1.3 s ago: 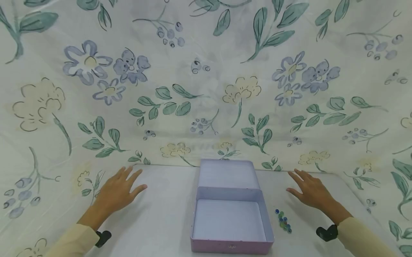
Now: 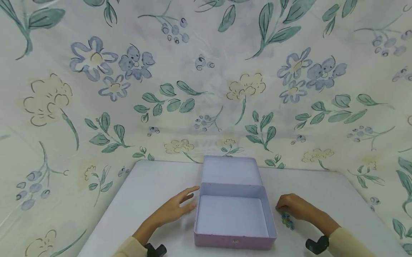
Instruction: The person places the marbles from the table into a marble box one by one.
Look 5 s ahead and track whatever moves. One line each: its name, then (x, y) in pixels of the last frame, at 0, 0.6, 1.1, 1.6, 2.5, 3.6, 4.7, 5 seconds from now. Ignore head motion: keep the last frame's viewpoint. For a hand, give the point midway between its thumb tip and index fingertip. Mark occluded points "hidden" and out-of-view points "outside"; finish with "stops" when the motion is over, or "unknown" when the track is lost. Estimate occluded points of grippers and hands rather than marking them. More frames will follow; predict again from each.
right hand: (266, 209) (266, 202) (255, 186) (225, 185) (205, 201) (202, 206) (257, 186) (270, 200)

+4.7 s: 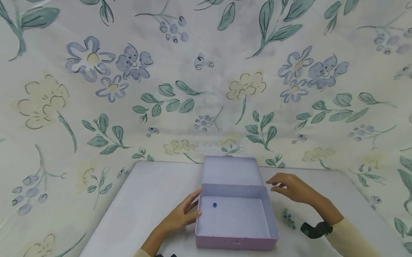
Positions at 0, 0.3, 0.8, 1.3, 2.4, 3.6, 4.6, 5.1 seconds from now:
right hand: (258, 186) (271, 200) (271, 211) (273, 211) (231, 189) (211, 205) (247, 190) (268, 204)

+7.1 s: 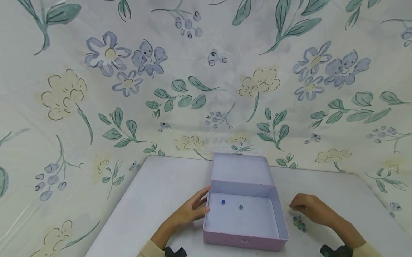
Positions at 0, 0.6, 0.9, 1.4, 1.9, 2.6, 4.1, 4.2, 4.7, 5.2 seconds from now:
right hand: (279, 208) (273, 192) (261, 187) (239, 186) (226, 192) (223, 198) (232, 192) (239, 190) (274, 194) (287, 210)

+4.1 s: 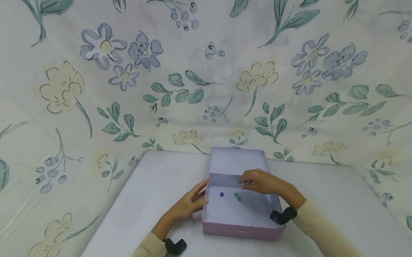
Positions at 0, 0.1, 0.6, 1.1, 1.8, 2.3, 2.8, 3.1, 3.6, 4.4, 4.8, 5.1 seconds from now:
blue glass marble: (296, 208) (296, 208) (296, 208) (296, 208) (295, 207) (292, 194) (262, 181) (240, 180) (229, 191) (229, 195) (236, 201) (236, 201)
right hand: (230, 186) (237, 183) (271, 186) (284, 202) (283, 206) (280, 195) (252, 182) (230, 181) (218, 190) (219, 194) (234, 183) (272, 188)

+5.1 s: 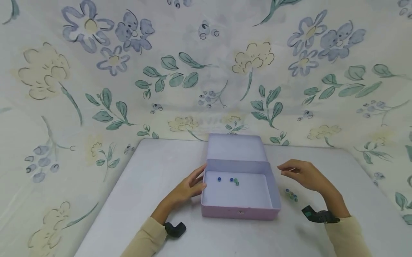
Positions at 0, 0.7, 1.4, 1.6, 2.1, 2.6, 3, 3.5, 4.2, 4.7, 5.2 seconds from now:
blue glass marble: (287, 191) (286, 190) (285, 184) (285, 183) (284, 178) (271, 166) (253, 162) (235, 167) (226, 172) (225, 176) (226, 181)
right hand: (268, 170) (274, 188) (274, 190) (274, 190) (274, 179) (259, 166) (243, 163) (225, 166) (215, 171) (215, 177) (215, 182)

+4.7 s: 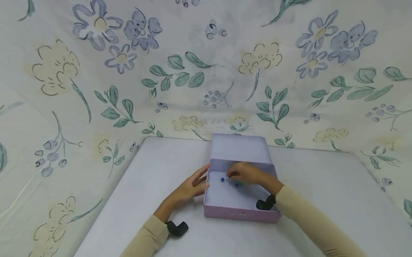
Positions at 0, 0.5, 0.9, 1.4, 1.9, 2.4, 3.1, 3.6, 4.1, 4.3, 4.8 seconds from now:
dark teal glass marble: (299, 199) (299, 199) (299, 199) (299, 199) (299, 199) (299, 199) (300, 197) (301, 185) (272, 165) (259, 162) (237, 163)
right hand: (218, 178) (218, 182) (218, 179) (256, 169) (287, 186) (286, 194) (287, 193) (289, 184) (261, 165) (248, 162) (226, 162)

